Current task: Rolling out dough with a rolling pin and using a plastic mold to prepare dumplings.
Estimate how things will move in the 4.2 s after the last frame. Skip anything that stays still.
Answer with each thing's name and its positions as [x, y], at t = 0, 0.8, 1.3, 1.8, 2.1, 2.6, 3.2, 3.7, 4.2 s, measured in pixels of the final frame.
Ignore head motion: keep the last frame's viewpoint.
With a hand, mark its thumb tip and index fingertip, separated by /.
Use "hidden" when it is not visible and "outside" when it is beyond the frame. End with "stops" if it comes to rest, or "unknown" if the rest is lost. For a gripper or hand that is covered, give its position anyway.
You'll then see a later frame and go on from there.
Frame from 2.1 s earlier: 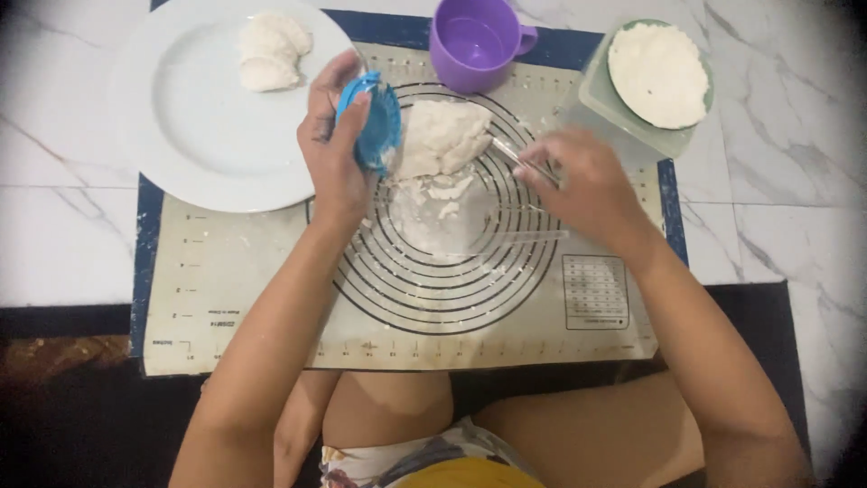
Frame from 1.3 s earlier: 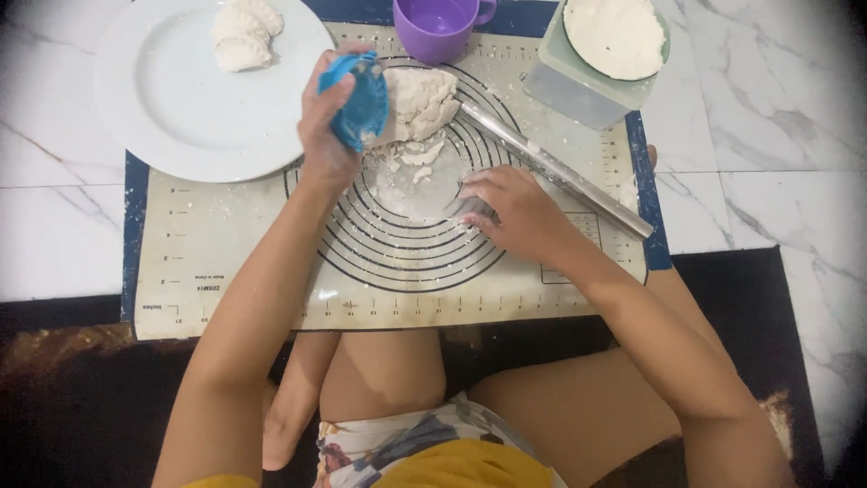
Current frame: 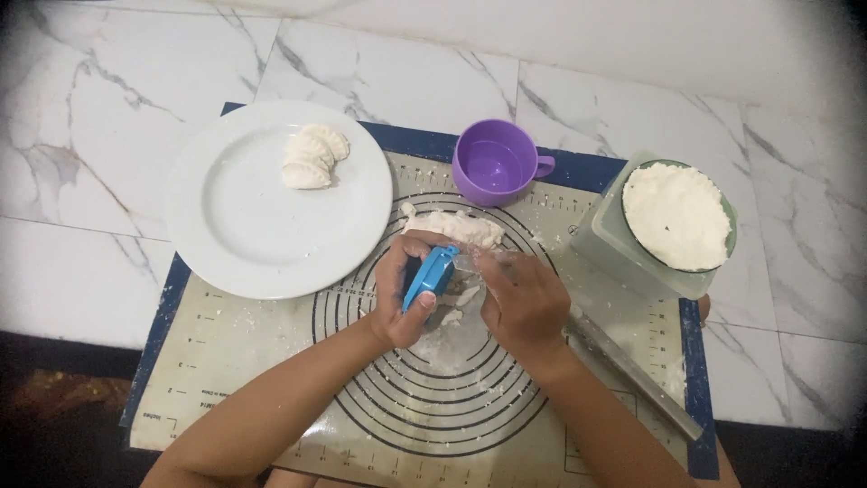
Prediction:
blue plastic dumpling mold: [429, 277] [423, 261] [435, 278] [432, 287] [426, 290] [426, 281] [426, 283] [430, 284] [416, 256]
clear plastic scraper: [470, 263] [477, 262] [475, 260] [461, 286] [452, 293] [449, 299] [445, 303] [451, 310] [474, 285]
left hand: [432, 296]/[427, 264] [408, 261]/[415, 244] [429, 277]/[435, 260] [435, 309]/[429, 277] [430, 316]/[425, 280] [423, 301]/[422, 269] [422, 307]/[424, 273] [428, 311]/[427, 279] [393, 259]/[398, 234]
right hand: [489, 266]/[473, 251] [493, 267]/[494, 254] [481, 269]/[480, 254] [474, 291]/[468, 302] [466, 296]/[461, 329] [454, 300]/[459, 333] [446, 307]/[458, 338] [444, 307]/[469, 341] [455, 293]/[470, 282]

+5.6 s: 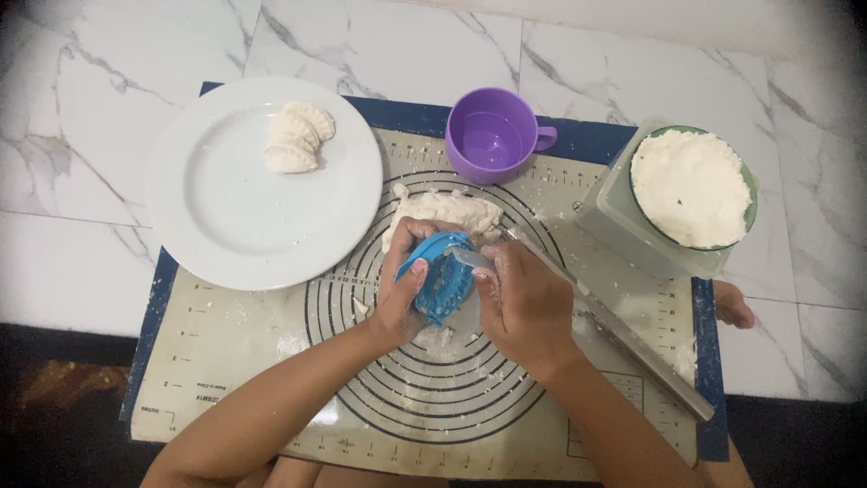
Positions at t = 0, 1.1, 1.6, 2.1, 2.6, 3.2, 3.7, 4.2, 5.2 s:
blue plastic dumpling mold: [440, 275] [441, 271] [446, 273] [446, 270] [443, 266] [447, 276] [445, 272] [439, 268] [418, 267]
clear plastic scraper: [474, 260] [480, 258] [483, 253] [483, 260] [482, 264] [480, 261] [476, 276] [476, 295] [455, 306]
left hand: [418, 258]/[431, 241] [439, 247]/[445, 243] [445, 250]/[449, 245] [457, 267]/[452, 248] [436, 243]/[442, 241] [445, 251]/[454, 241] [439, 247]/[449, 241] [431, 265]/[438, 241] [416, 285]/[417, 256]
right hand: [478, 266]/[487, 253] [473, 267]/[494, 249] [475, 262]/[503, 247] [478, 267]/[503, 261] [471, 268]/[495, 253] [475, 265]/[495, 251] [465, 283]/[485, 263] [453, 297]/[486, 281] [446, 301]/[457, 291]

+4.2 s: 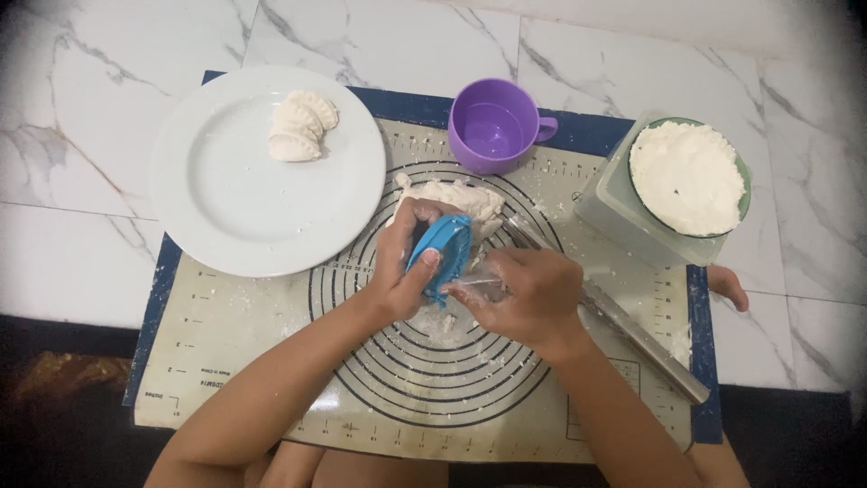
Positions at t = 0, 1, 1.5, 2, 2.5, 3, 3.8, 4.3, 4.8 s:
blue plastic dumpling mold: [443, 253] [421, 255] [421, 262] [419, 260] [428, 253] [432, 246] [409, 258] [389, 244] [397, 240]
clear plastic scraper: [478, 282] [457, 294] [454, 306] [443, 296] [482, 267] [466, 304] [454, 330] [475, 290] [483, 257]
left hand: [436, 250]/[441, 228] [421, 269]/[421, 241] [425, 276]/[423, 240] [418, 273]/[419, 245] [398, 243]/[407, 223] [383, 210]/[407, 173] [377, 242]/[409, 223] [350, 220]/[392, 185] [349, 213]/[386, 182]
right hand: [455, 283]/[488, 269] [448, 288]/[458, 279] [441, 304]/[451, 285] [439, 302]/[449, 284] [462, 261]/[478, 246] [453, 288]/[452, 278] [436, 300]/[438, 303] [449, 310]/[463, 241] [466, 272]/[440, 248]

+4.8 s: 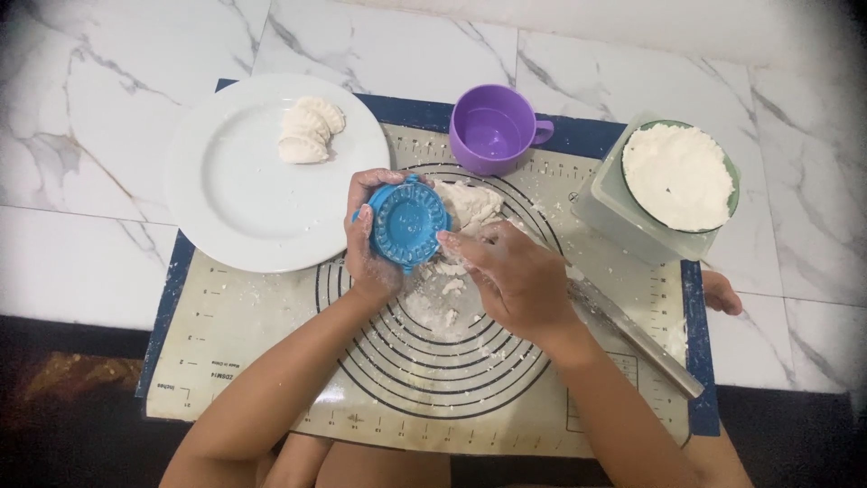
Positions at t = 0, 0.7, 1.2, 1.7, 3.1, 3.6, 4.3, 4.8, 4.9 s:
blue plastic dumpling mold: [408, 222] [353, 174] [370, 185] [314, 184] stops
clear plastic scraper: [485, 249] [540, 209] hidden hidden hidden hidden hidden hidden hidden
large lump of dough: [467, 207] [467, 207] [467, 207] [467, 207] [451, 209] [449, 205] [418, 205] [434, 223] [434, 223]
small piece of dough: hidden hidden hidden hidden hidden hidden [422, 225] [498, 192] [495, 195]
left hand: [359, 207]/[393, 180] [322, 147]/[313, 139] [365, 164]/[316, 134] [338, 149]/[305, 120] [307, 143]/[281, 132] [310, 141]/[286, 133] [320, 140]/[301, 132] [362, 156]/[344, 149] [362, 155]/[344, 146]
right hand: [469, 264]/[444, 241] [546, 214]/[552, 200] [509, 216]/[518, 206] [404, 224]/[408, 181] [376, 215]/[401, 210] [371, 212]/[395, 213] [425, 194]/[412, 228] [546, 126]/[491, 163] [537, 131]/[491, 185]

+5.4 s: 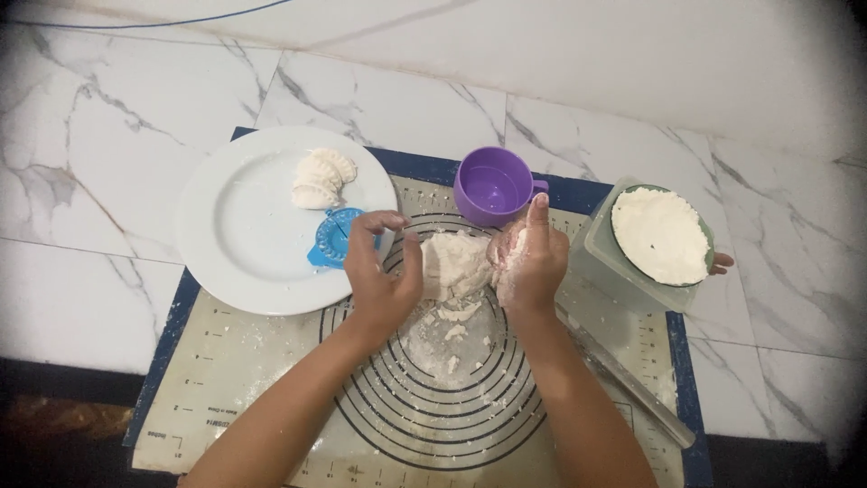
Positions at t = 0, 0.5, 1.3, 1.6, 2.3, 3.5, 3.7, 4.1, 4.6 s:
small piece of dough: [511, 259] [470, 239] [467, 248] [470, 246] [483, 243] [510, 245] [503, 250] [505, 248] [510, 246]
left hand: [408, 228]/[401, 223] [479, 284]/[446, 226] [446, 269]/[443, 255] [445, 267]/[443, 254] [448, 268]/[446, 257] [471, 307]/[453, 239] [480, 334]/[452, 232] [471, 304]/[456, 229] [442, 303]/[455, 228]
right hand: [551, 200]/[514, 249] [498, 227]/[469, 207] [452, 276]/[467, 233] [459, 266]/[468, 234] [486, 248]/[480, 230] [491, 218]/[473, 239] [518, 202]/[484, 235] [521, 197]/[486, 234] [549, 202]/[500, 250]

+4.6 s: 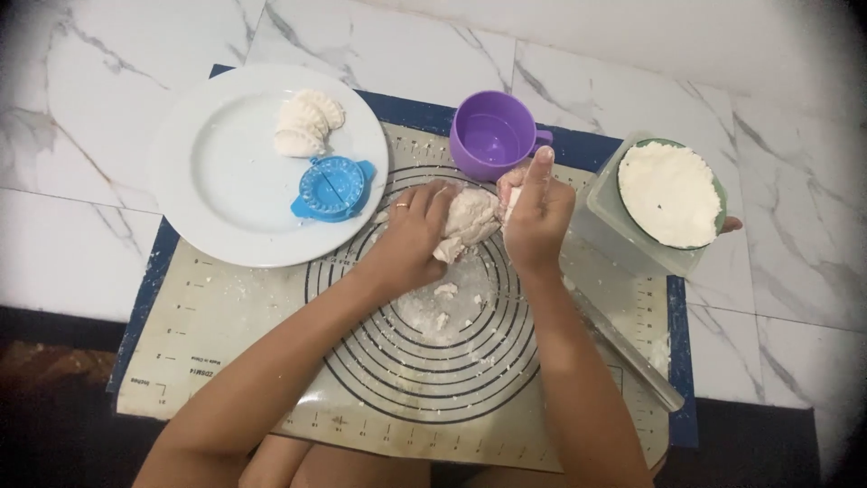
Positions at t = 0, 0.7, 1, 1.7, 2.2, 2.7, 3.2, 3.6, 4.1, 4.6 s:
large lump of dough: [467, 218] [465, 218] [465, 218] [464, 217] [446, 215] [446, 215] [471, 215] [467, 214] [466, 208] [476, 212]
small piece of dough: [512, 203] [518, 208] [515, 209] [508, 210] [514, 208] [521, 206] hidden hidden hidden [480, 306]
left hand: [441, 264]/[456, 186] [459, 351]/[494, 214] [466, 306]/[465, 189] [459, 254]/[452, 176] [358, 301]/[383, 163] [414, 257]/[419, 146] [474, 270]/[455, 170] [476, 260]/[452, 179] [472, 247]/[455, 176] [469, 253]/[466, 167]
right hand: [556, 156]/[501, 208] [554, 162]/[509, 211] [545, 162]/[505, 215] [528, 161]/[498, 218] [516, 162]/[494, 219] [501, 162]/[489, 176] [548, 167]/[509, 227] [531, 171]/[496, 234] [533, 178]/[488, 240] [491, 328]/[478, 287]

